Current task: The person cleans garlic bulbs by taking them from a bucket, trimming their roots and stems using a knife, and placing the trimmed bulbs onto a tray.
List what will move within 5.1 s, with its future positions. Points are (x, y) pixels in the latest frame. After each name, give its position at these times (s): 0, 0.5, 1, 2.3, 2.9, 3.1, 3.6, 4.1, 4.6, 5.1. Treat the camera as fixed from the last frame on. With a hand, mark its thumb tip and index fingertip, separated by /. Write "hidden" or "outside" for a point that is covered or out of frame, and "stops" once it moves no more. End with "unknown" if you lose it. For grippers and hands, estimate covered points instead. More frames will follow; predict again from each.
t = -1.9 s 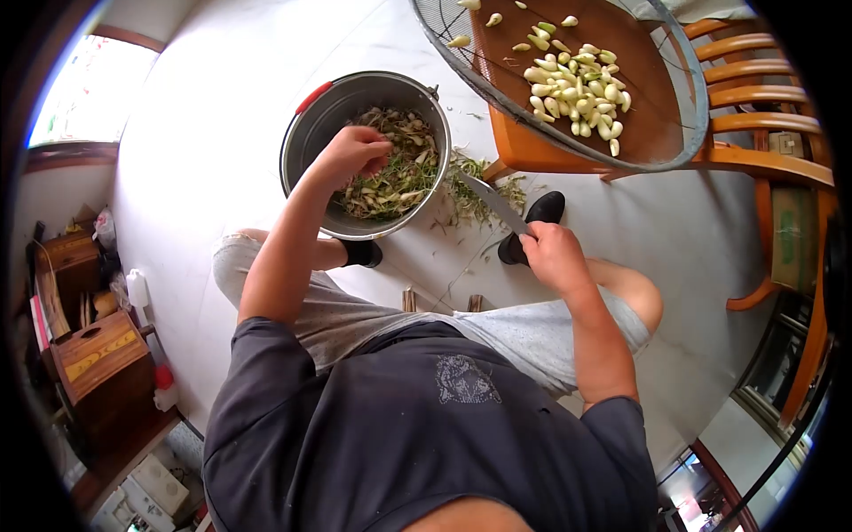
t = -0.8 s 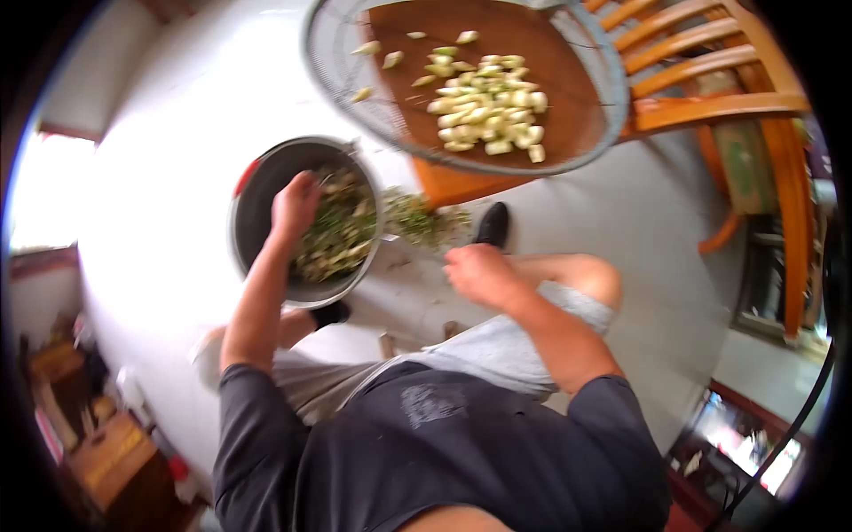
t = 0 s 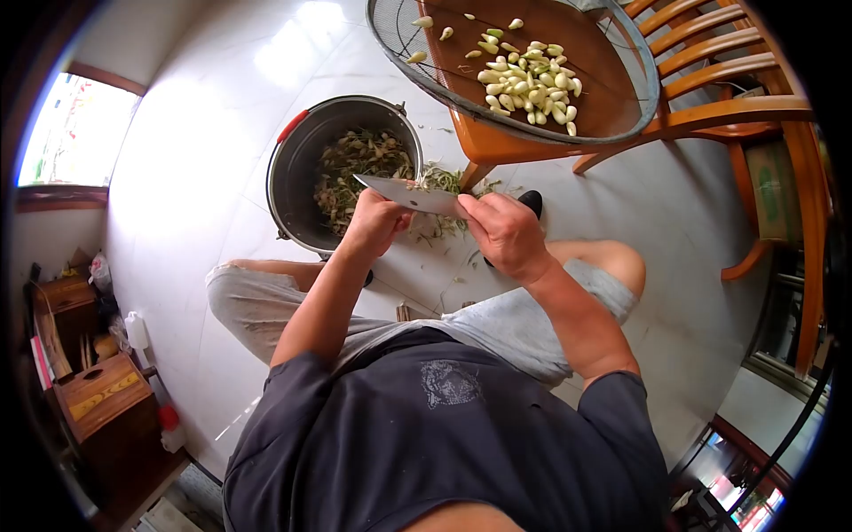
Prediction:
steel kitchen knife: (426, 201) (430, 208) (430, 209) (451, 186) (445, 190) (470, 202) (472, 202) (468, 210) (479, 185) (470, 178)
garlic bulb with short stem: hidden (412, 193) (415, 192) (416, 189) (425, 191) (421, 187) (429, 167) hidden hidden hidden
left hand: (414, 199)/(417, 190) (420, 197)/(425, 194) (423, 196)/(430, 195) (421, 189)/(413, 189) (423, 189)/(417, 195) (420, 186)/(419, 185) (421, 143)/(429, 148) (503, 45)/(507, 55) (414, 204)/(407, 205) (424, 226)/(429, 216)
right hand: (472, 216)/(466, 200) (471, 221)/(465, 203) (472, 222)/(466, 203) (475, 212)/(472, 203) (474, 216)/(472, 210) (491, 221)/(496, 226) (490, 222)/(496, 225) (487, 230)/(494, 232) (498, 208)/(506, 212) (488, 201)/(500, 208)

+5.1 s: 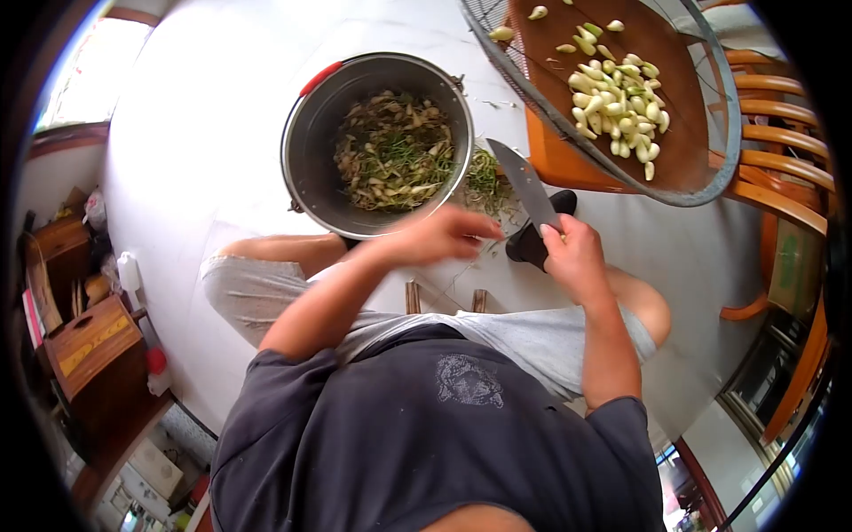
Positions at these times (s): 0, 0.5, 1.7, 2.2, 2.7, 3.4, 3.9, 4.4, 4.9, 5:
steel kitchen knife: (531, 193) (540, 197) (530, 206) (525, 209) (499, 228) (490, 239) (495, 237) (539, 207) (536, 201) (532, 201)
garlic bulb with thin dry stem: hidden hidden (373, 152) (444, 172) (477, 197) (480, 207) (485, 205) (491, 201) (470, 187) (472, 188)
left hand: (472, 242)/(481, 232) (377, 142)/(375, 141) (379, 161)/(377, 153) (443, 186)/(447, 171) (488, 221)/(491, 206) (486, 225)/(485, 200) (494, 219)/(495, 207) (487, 204)/(499, 189) (470, 187)/(472, 173) (469, 187)/(469, 176)
right hand: (546, 226)/(555, 235) (551, 230)/(557, 234) (547, 240)/(553, 243) (552, 254)/(548, 237) (535, 260)/(536, 243) (531, 262)/(535, 243) (537, 263)/(538, 241) (555, 239)/(553, 231) (552, 244)/(550, 239) (548, 248)/(545, 240)

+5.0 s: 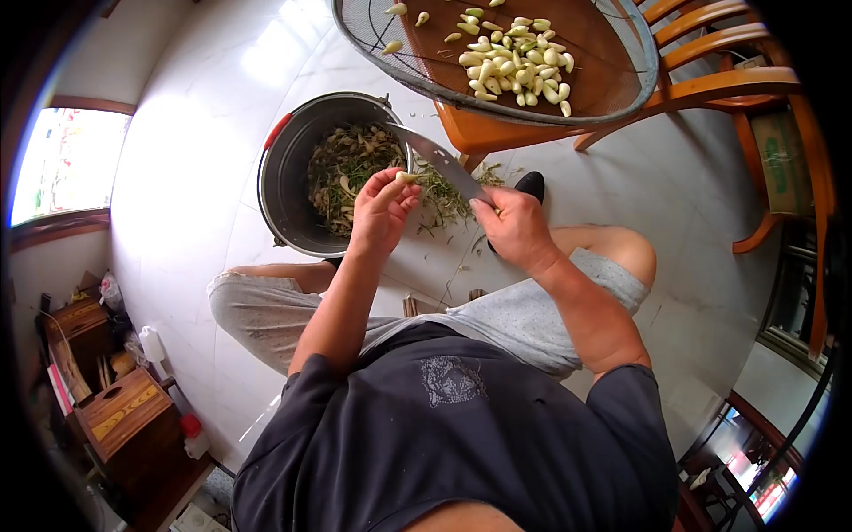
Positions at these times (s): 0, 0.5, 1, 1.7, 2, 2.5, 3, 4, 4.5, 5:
steel kitchen knife: (450, 169) (442, 188) (465, 204) (459, 206) (469, 188) (457, 185) (429, 170) (424, 211) (421, 211) (469, 193)
garlic bulb with thin dry stem: (403, 178) (420, 181) (404, 174) hidden hidden hidden hidden hidden hidden hidden
garlic bulb with long green stem: hidden hidden hidden hidden hidden hidden (337, 166) (409, 198) (408, 199) (408, 189)
left hand: (400, 178)/(399, 170) (414, 183)/(414, 176) (396, 175)/(397, 167) (454, 124)/(458, 116) (438, 251)/(441, 228) (350, 184)/(341, 187) (344, 170)/(339, 168) (417, 201)/(423, 203) (415, 203)/(420, 204) (409, 193)/(414, 182)
right hand: (478, 205)/(476, 200) (473, 211)/(472, 201) (489, 224)/(495, 225) (485, 224)/(491, 226) (492, 210)/(500, 210) (481, 207)/(492, 210) (461, 198)/(457, 189) (471, 224)/(456, 200) (468, 224)/(452, 201) (487, 205)/(485, 196)

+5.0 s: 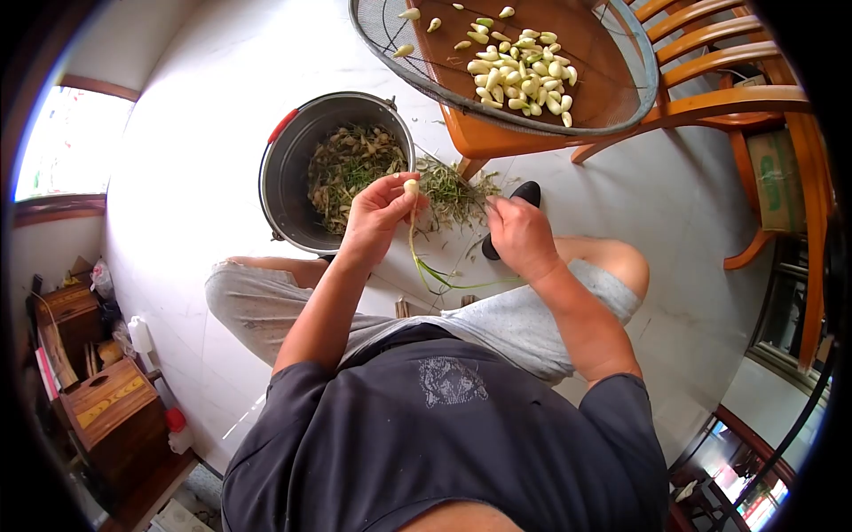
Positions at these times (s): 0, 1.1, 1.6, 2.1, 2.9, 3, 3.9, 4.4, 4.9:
steel kitchen knife: (471, 196) (448, 197) (464, 200) (480, 201) (470, 205) (467, 206) (449, 204) (457, 195) (444, 186)
garlic bulb with long green stem: (411, 189) (417, 197) (401, 173) hidden hidden hidden hidden hidden hidden
small garlic bulb with stem: hidden hidden hidden hidden hidden hidden (320, 167) (335, 171) (357, 182)
left hand: (413, 192)/(417, 182) (422, 197)/(413, 191) (389, 175)/(392, 172) (399, 187)/(395, 184) (351, 130)/(344, 144) (345, 173)/(337, 183) (320, 173)/(329, 164) (339, 175)/(341, 172) (358, 190)/(353, 180)
right hand: (488, 208)/(486, 199) (472, 223)/(469, 217) (484, 224)/(490, 229) (501, 219)/(504, 221) (494, 226)/(500, 229) (491, 226)/(499, 229) (477, 224)/(485, 225) (482, 216)/(492, 219) (470, 214)/(468, 209)

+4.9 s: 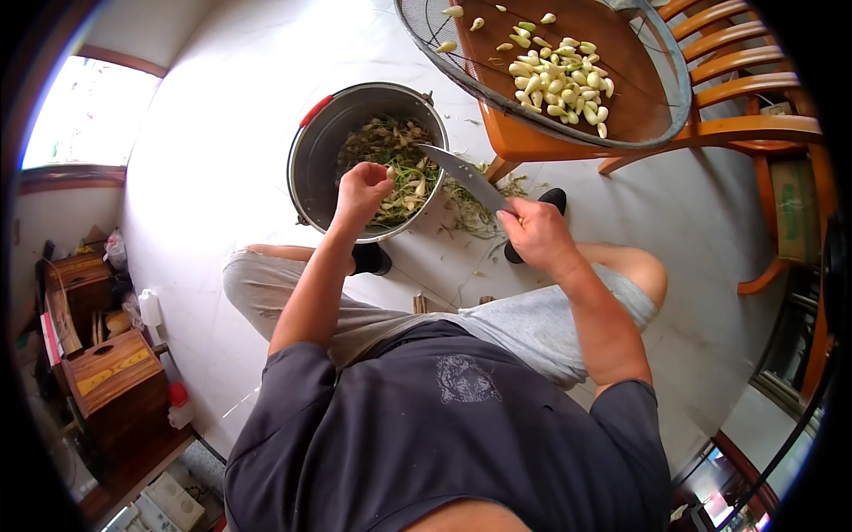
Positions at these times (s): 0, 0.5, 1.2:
steel kitchen knife: (479, 185) (448, 198) (448, 203)
small garlic bulb with stem: (390, 173) (431, 182) (433, 186)
left hand: (391, 181)/(386, 171) (436, 193)/(439, 179) (432, 187)/(447, 186)
right hand: (503, 215)/(501, 210) (490, 219)/(483, 198) (489, 221)/(483, 200)

